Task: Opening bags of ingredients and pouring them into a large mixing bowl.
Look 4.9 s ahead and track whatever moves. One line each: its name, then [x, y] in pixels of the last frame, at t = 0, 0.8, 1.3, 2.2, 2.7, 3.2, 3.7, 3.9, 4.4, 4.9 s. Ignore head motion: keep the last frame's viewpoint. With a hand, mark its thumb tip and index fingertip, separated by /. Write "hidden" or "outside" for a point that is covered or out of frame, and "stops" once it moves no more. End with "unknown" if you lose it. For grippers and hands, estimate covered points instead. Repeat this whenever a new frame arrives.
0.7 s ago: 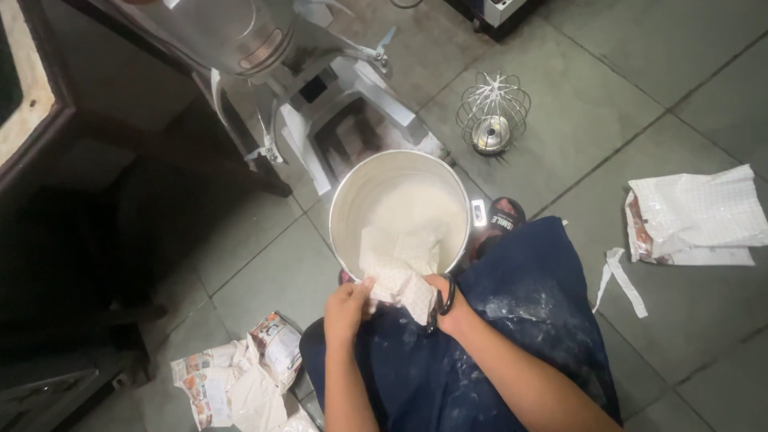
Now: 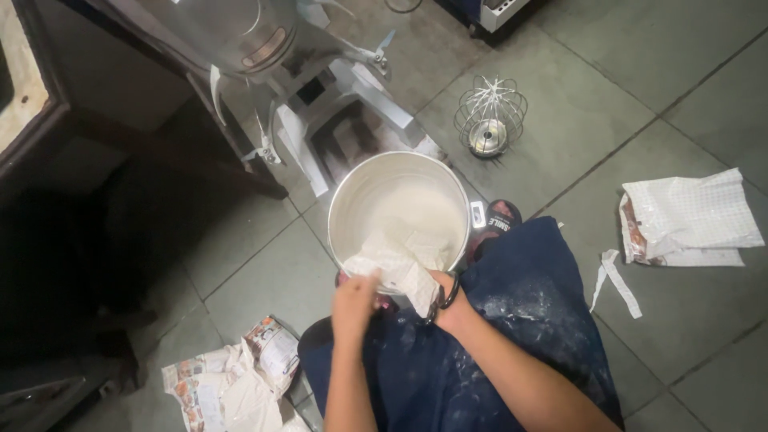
white plastic ingredient bag: [397, 265] [399, 262] [408, 265] [400, 278] [403, 271] [422, 266] [411, 245] [418, 246] [422, 239] [436, 240]
black-handled scissors: [445, 294] [450, 294] [454, 295] [450, 297] [452, 288] [463, 302] [471, 301] [472, 303] [467, 213] [479, 228]
left hand: [366, 267]/[366, 292] [401, 275]/[397, 297] [425, 289]/[411, 306] [414, 304]/[421, 312] [434, 313]/[428, 326] [407, 258]/[410, 284] [420, 251]/[416, 269] [427, 256]/[418, 271] [434, 270]/[422, 268] [442, 266]/[432, 262]
right hand: [422, 270]/[405, 267] [426, 271]/[406, 273] [431, 271]/[414, 270] [431, 272]/[415, 273] [436, 275]/[426, 276] [446, 278]/[433, 273] [453, 279]/[454, 290] [454, 283]/[456, 289] [464, 213]/[470, 185] [486, 242]/[470, 221]

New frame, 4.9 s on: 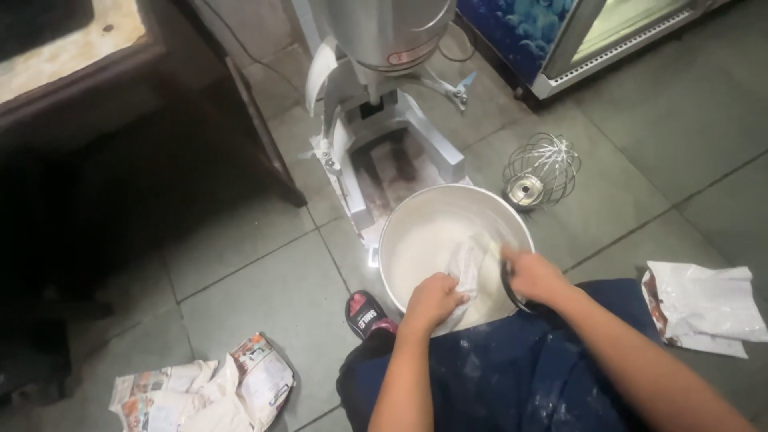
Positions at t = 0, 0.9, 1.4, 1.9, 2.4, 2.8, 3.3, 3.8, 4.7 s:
white plastic ingredient bag: [463, 274] [461, 294] [451, 299] [449, 289] [453, 291] [447, 290] [459, 280] [442, 293] [442, 279]
black-handled scissors: [505, 268] [500, 311] [491, 320] [493, 320] [493, 320] [491, 326] [501, 308] [487, 325] [500, 331]
left hand: [468, 299]/[454, 294] [455, 274]/[442, 281] [439, 263]/[433, 273] [432, 257]/[427, 271] [432, 255]/[428, 270] [431, 255]/[430, 268] [437, 254]/[433, 268] [435, 256]/[431, 269] [419, 260]/[415, 266]
right hand: [512, 281]/[496, 261] [504, 308]/[493, 288] [493, 320]/[494, 307] [498, 326]/[494, 315] [491, 331]/[494, 320] [494, 327]/[491, 318] [491, 331]/[494, 321] [491, 325]/[492, 314] [485, 348]/[488, 336]

